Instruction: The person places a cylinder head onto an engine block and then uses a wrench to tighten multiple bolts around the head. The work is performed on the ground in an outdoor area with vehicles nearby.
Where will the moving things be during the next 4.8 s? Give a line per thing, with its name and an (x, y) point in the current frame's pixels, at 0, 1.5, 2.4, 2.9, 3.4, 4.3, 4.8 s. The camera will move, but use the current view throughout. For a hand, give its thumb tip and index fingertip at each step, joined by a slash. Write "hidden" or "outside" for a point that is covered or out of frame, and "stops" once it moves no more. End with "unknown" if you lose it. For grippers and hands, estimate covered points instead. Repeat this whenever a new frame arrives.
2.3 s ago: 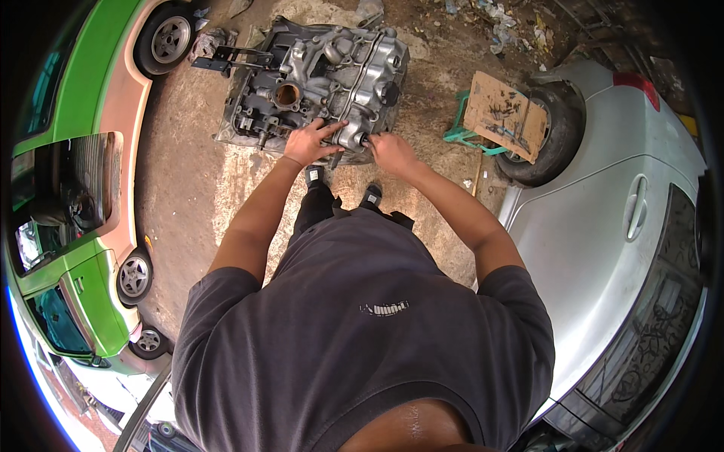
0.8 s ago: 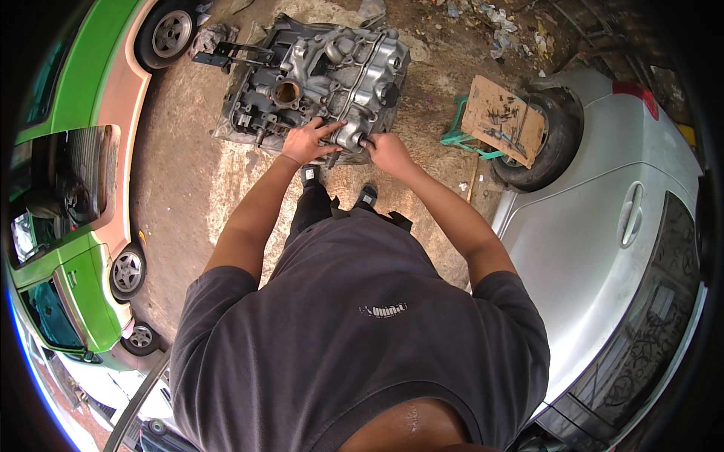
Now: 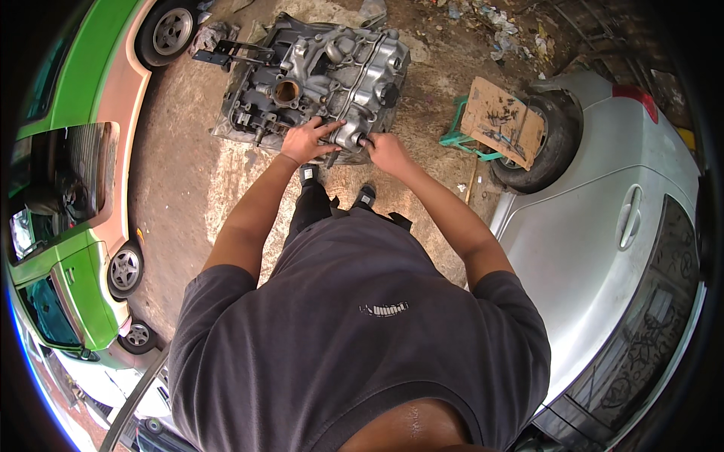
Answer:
metal wrench: hidden hidden (378, 146) (390, 138) (434, 128) (377, 137) (381, 134)
left hand: (336, 151)/(343, 121) (326, 135)/(330, 116) (371, 153)/(370, 143) (367, 142)/(360, 135) (345, 117)/(343, 107) (346, 138)/(336, 105) unknown
right hand: (360, 143)/(368, 141) (379, 138)/(376, 133) (390, 152)/(392, 149) (416, 140)/(413, 136) (425, 127)/(421, 121) (388, 138)/(382, 132) (388, 137)/(381, 130)

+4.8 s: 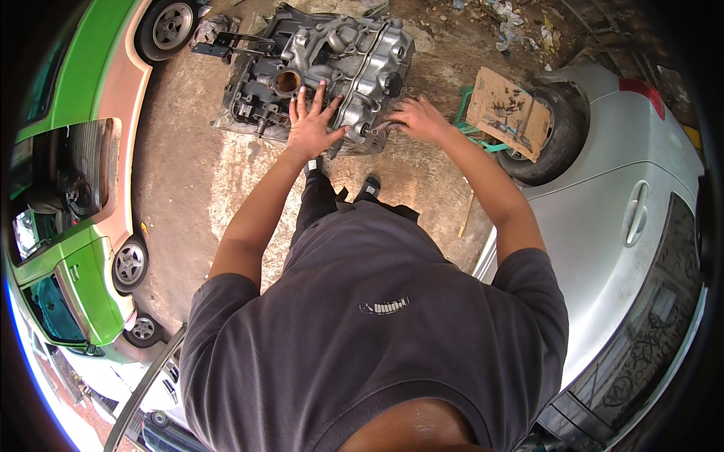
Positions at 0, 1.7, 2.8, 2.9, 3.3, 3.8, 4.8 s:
metal wrench: (385, 124) (382, 118) (384, 123) (383, 126) (385, 126) (403, 130) (403, 147)
right hand: (393, 127)/(385, 120) (391, 122)/(394, 101) (381, 108)/(382, 110) (378, 109)/(382, 112) (381, 108)/(380, 116) (378, 138)/(387, 133) (392, 143)/(397, 149)

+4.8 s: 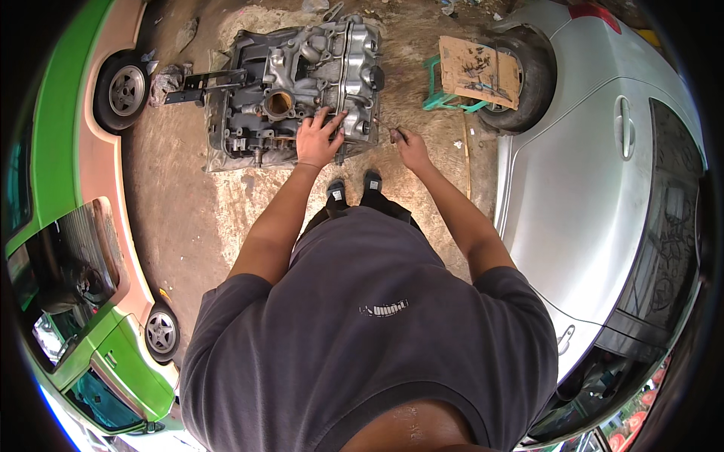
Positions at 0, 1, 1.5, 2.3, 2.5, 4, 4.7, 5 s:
metal wrench: (399, 133) (371, 129) (369, 155) (388, 133) (406, 128) (375, 120) (382, 126) (398, 115)
left hand: (341, 131)/(345, 112) (331, 135)/(337, 117) (333, 133)/(337, 115) (345, 131)/(346, 111) (344, 131)/(345, 112) (337, 131)/(331, 108) (341, 137)/(346, 115) (343, 135)/(346, 112)
right hand: (389, 133)/(394, 137) (372, 130)/(370, 116) (366, 145)/(364, 142) (393, 135)/(387, 140) (409, 131)/(399, 137) (355, 117)/(360, 109) (363, 115)/(367, 117) (387, 116)/(391, 119)

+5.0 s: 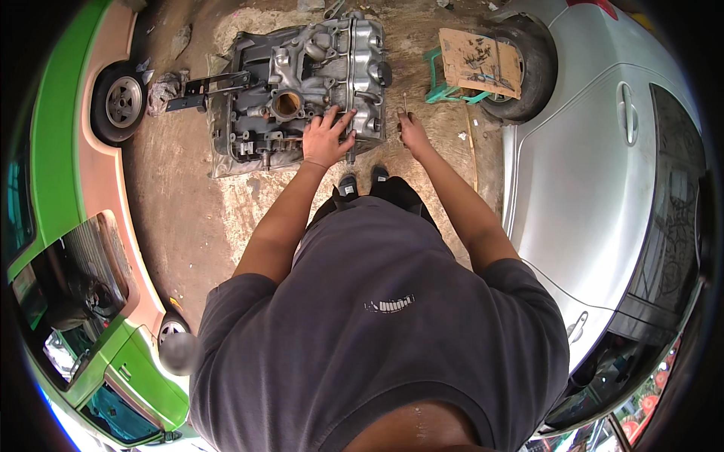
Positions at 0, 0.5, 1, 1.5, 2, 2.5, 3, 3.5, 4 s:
metal wrench: (405, 110) (401, 132) (392, 142) (387, 111) (394, 108) (450, 114) (406, 131) (385, 129) (374, 129)
right hand: (394, 112)/(398, 115) (408, 141)/(402, 131) (394, 141)/(389, 133) (379, 103)/(380, 108) (408, 101)/(404, 98) (447, 119)/(442, 116) (405, 137)/(401, 136) (389, 130)/(386, 128) (372, 131)/(375, 119)

